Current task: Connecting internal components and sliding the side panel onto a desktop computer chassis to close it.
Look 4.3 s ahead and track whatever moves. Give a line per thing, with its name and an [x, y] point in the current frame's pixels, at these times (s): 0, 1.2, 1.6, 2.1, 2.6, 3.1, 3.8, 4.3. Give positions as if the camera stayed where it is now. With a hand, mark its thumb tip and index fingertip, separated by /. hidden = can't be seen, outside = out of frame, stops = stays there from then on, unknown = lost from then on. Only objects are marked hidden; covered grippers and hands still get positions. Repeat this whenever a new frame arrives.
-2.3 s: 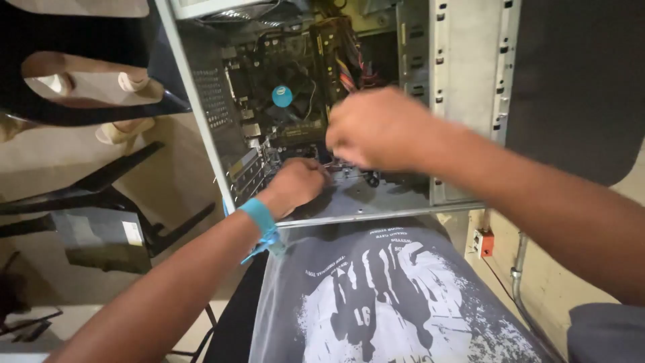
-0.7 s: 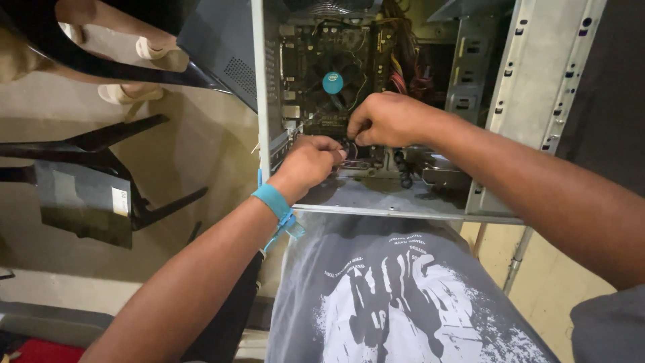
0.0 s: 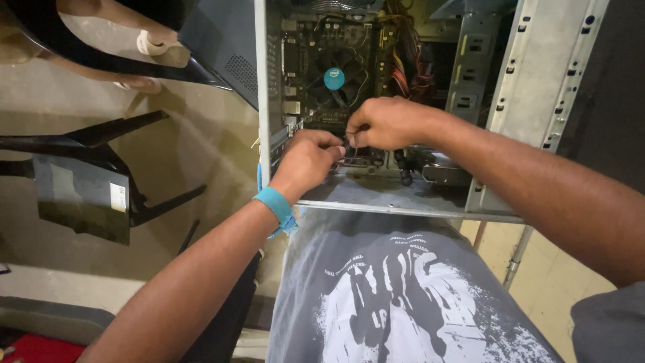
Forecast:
left hand: [342, 151]/[345, 148] [354, 171]/[341, 167] [363, 170]/[349, 161] [367, 167]/[353, 161] [362, 166]/[358, 161] [363, 162]/[360, 161] stops
right hand: [348, 142]/[353, 145] [419, 85]/[413, 84] [440, 103]/[435, 110] [440, 108]/[438, 119] [442, 108]/[440, 117] stops

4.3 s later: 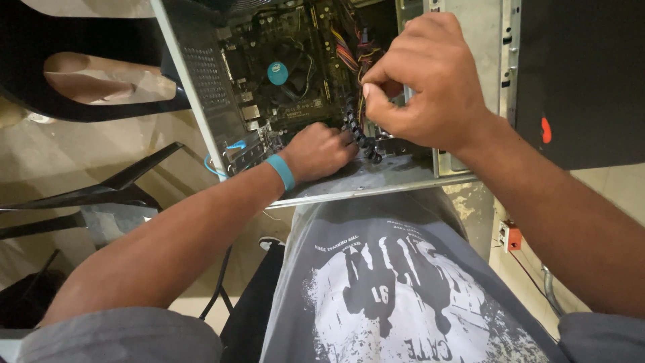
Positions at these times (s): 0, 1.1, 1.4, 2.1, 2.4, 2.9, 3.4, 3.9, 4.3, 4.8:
left hand: [347, 149]/[341, 152] [351, 160]/[340, 157] [346, 156]/[338, 154] [337, 149]/[334, 157] [339, 154]/[334, 159] [331, 140]/[333, 145] [333, 140]/[337, 144] [332, 140]/[340, 137] [323, 137]/[330, 144] [336, 141]/[334, 144]

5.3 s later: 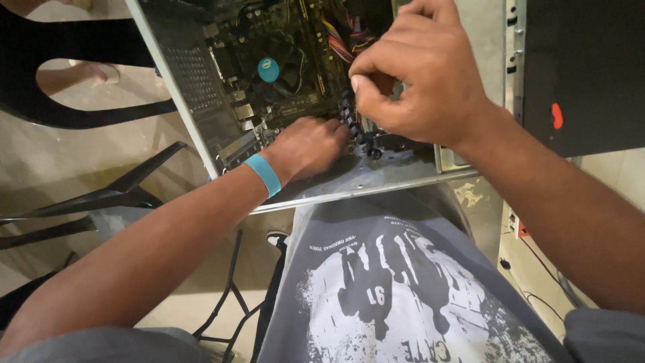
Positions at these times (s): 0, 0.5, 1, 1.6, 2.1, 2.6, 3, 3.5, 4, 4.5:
left hand: [337, 141]/[335, 140] [337, 146]/[329, 155] [348, 149]/[333, 145] [329, 131]/[326, 135] [348, 159]/[330, 152] [339, 152]/[342, 148] [340, 148]/[339, 148] [342, 147]/[335, 150] [340, 152]/[343, 154] [337, 150]/[331, 154]
right hand: [361, 73]/[363, 86] [364, 77]/[364, 88] [361, 78]/[361, 92] [355, 80]/[355, 93] [358, 84]/[359, 96] [353, 83]/[354, 96] [352, 79]/[353, 94] stops

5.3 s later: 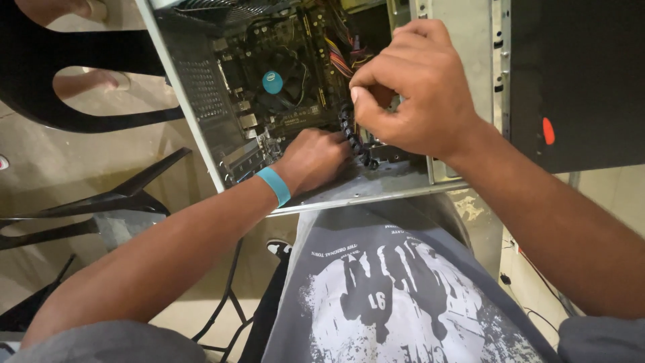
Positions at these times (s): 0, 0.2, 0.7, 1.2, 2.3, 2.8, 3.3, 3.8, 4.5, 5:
thin wire bundle with small black connector: hidden hidden hidden hidden hidden hidden hidden hidden [340, 154] [333, 142]
left hand: [345, 155]/[336, 158] [338, 156]/[333, 159] [350, 159]/[334, 157] [343, 157]/[335, 156] [332, 151]/[323, 151] [330, 152]/[325, 154] [333, 152]/[331, 154] [358, 150]/[354, 158] [329, 153]/[321, 151] [327, 149]/[330, 144]
right hand: [361, 86]/[361, 99] [364, 89]/[363, 100] [365, 90]/[367, 102] [367, 91]/[366, 102] [372, 84]/[375, 89] [368, 84]/[375, 88] [371, 84]/[379, 90] [375, 91]/[378, 95] [369, 87]/[372, 97] [367, 86]/[374, 95]

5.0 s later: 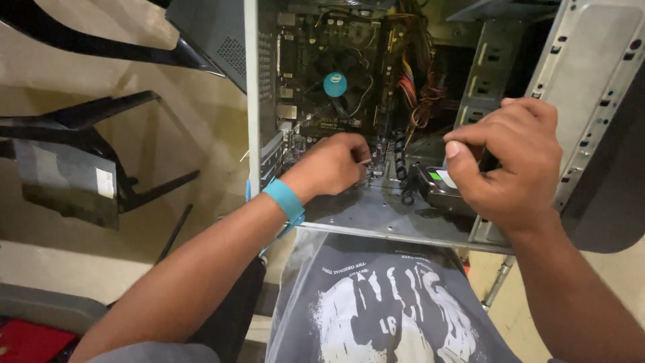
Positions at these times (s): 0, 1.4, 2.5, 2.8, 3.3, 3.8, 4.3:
thin wire bundle with small black connector: [368, 164] [354, 173] [352, 169] [354, 169] [356, 172] [357, 171] [347, 164]
left hand: [361, 170]/[364, 165] [345, 160]/[325, 170] [338, 155]/[345, 171] [337, 160]/[350, 175] [342, 168]/[346, 185] [353, 170]/[339, 190] [334, 151]/[330, 168]
right hand: [455, 141]/[453, 148] [444, 127]/[445, 137] [446, 126]/[446, 126] [447, 125]/[444, 134] [445, 129]/[448, 136] [443, 129]/[446, 139] [428, 126]/[433, 134]

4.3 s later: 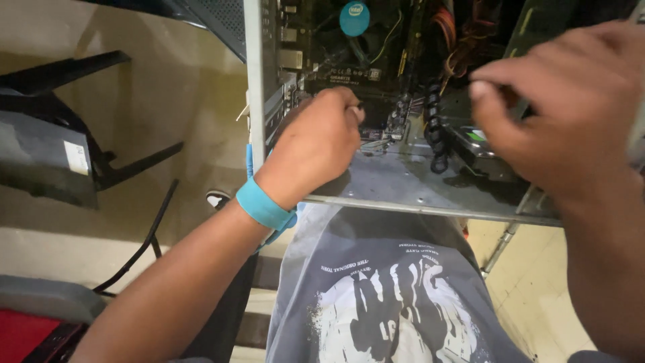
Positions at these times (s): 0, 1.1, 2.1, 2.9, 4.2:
thin wire bundle with small black connector: [367, 127] [355, 113] [352, 102] [357, 112] [356, 112]
left hand: [351, 112]/[345, 133] [350, 117]/[341, 116] [346, 105]/[345, 105] stops
right hand: [477, 75]/[481, 85] [382, 123]/[390, 133] [371, 122]/[377, 122] [362, 160]/[371, 148] [351, 155]/[363, 138]

